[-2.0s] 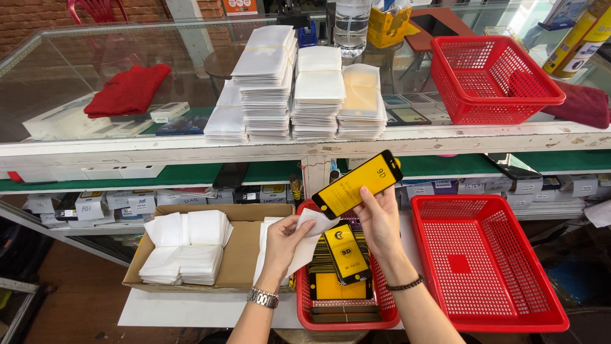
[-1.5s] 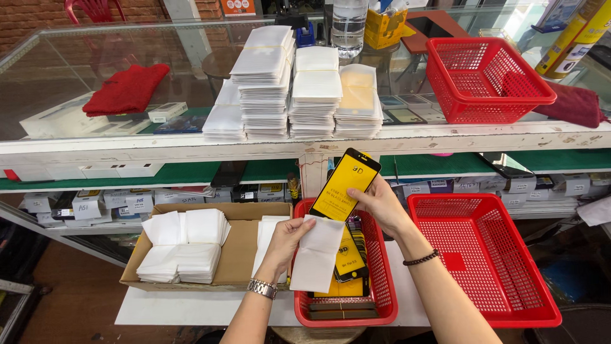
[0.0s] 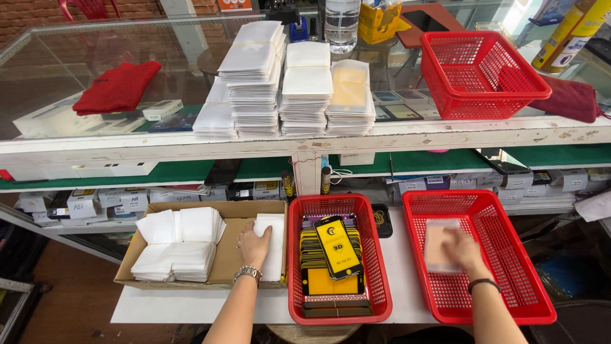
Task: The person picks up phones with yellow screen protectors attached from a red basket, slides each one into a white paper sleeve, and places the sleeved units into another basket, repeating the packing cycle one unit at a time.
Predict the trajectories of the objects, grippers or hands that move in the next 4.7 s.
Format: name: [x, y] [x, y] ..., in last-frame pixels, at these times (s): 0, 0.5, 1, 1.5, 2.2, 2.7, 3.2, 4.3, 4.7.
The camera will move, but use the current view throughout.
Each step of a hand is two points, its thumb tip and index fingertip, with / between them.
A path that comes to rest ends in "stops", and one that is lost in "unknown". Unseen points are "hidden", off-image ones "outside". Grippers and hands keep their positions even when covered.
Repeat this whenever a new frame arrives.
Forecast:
yellow screen protector: [338, 247] [335, 246] [351, 185] [327, 200] [432, 216] [437, 251] stops
white paper sleeve: [271, 246] [266, 242] [284, 223] [307, 241] [432, 216] [437, 251] stops
yellow screen protector: hidden hidden [343, 247] [343, 247] [343, 247] [343, 247] [351, 227] [356, 170] [328, 197]
white paper sleeve: hidden hidden hidden hidden [274, 246] [270, 244] [277, 217] [300, 228] [305, 243]
left hand: [273, 223]/[253, 217] [256, 212]/[254, 214] [289, 217]/[289, 216] [309, 218]/[313, 221] [270, 207]/[261, 206] [264, 219]/[259, 223] [276, 211]/[276, 211] [306, 218]/[306, 219] [308, 218]/[313, 221]
right hand: [440, 237]/[443, 221] [329, 242]/[350, 227] [360, 195]/[360, 182] [338, 201]/[338, 182] [446, 213]/[446, 202] [381, 211]/[381, 208] [353, 215]/[358, 208] [373, 177]/[373, 167] [349, 191]/[347, 179]

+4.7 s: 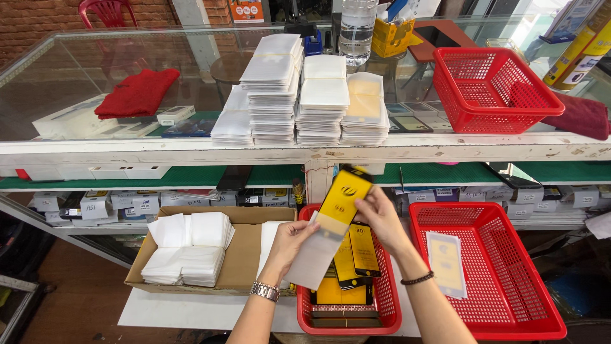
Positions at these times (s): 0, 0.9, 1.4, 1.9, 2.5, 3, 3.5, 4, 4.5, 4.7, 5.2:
yellow screen protector: [340, 205] [451, 256] [446, 266] [446, 266] [446, 266] [446, 266] [446, 266] hidden hidden hidden hidden
white paper sleeve: [315, 251] [451, 256] [446, 266] [446, 266] [446, 266] [446, 266] [446, 266] hidden hidden hidden hidden
yellow screen protector: [364, 248] [364, 248] [361, 242] [325, 221] [362, 181] [346, 208] [369, 229] [441, 259] [448, 265] stops
white paper sleeve: hidden [278, 253] [279, 251] [316, 247] [320, 233] [326, 255] [369, 228] [442, 259] [447, 267] stops
yellow screen protector: [345, 261] [345, 261] [345, 261] [345, 261] [345, 261] [345, 261] [345, 261] [345, 261] [345, 256] [358, 250] [378, 175]
white paper sleeve: hidden hidden hidden hidden hidden hidden [269, 252] [279, 252] [274, 231] [289, 224] [319, 229]
left hand: [317, 226]/[321, 229] [273, 229]/[254, 225] [268, 225]/[265, 232] [309, 212]/[316, 212] [325, 226]/[326, 224] [329, 226]/[334, 230] [314, 207]/[312, 202] [276, 232]/[263, 232] [266, 211]/[267, 214] [289, 217]/[290, 216] [321, 229]/[321, 226]
right hand: [358, 200]/[356, 189] [464, 242]/[460, 232] [346, 247]/[362, 224] [324, 237]/[323, 216] [372, 186]/[373, 170] [363, 194]/[361, 180] [379, 221]/[394, 197] [437, 239]/[445, 228] [339, 254]/[361, 237] [356, 242]/[369, 233] [385, 183]/[388, 165]

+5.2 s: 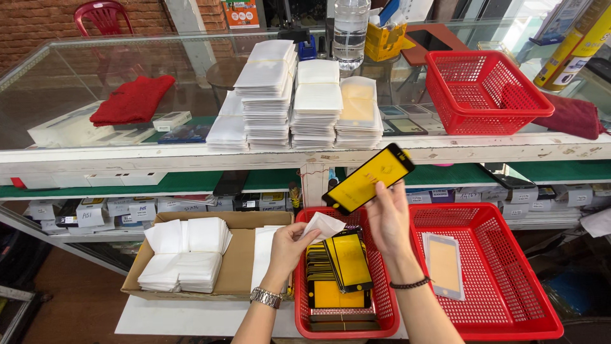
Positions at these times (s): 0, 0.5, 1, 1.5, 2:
yellow screen protector: [368, 179] [350, 188] [347, 195] [340, 212] [426, 211]
white paper sleeve: [316, 232] [320, 253] [322, 255] [338, 257] [425, 210]
left hand: [318, 232]/[318, 229] [319, 231]/[326, 232] [322, 231]/[327, 231] [332, 224]/[337, 223] [284, 214]/[269, 207]
right hand: [380, 185]/[383, 167] [363, 187]/[367, 173] [357, 190]/[361, 174] [356, 179]/[354, 160] [437, 209]/[443, 196]

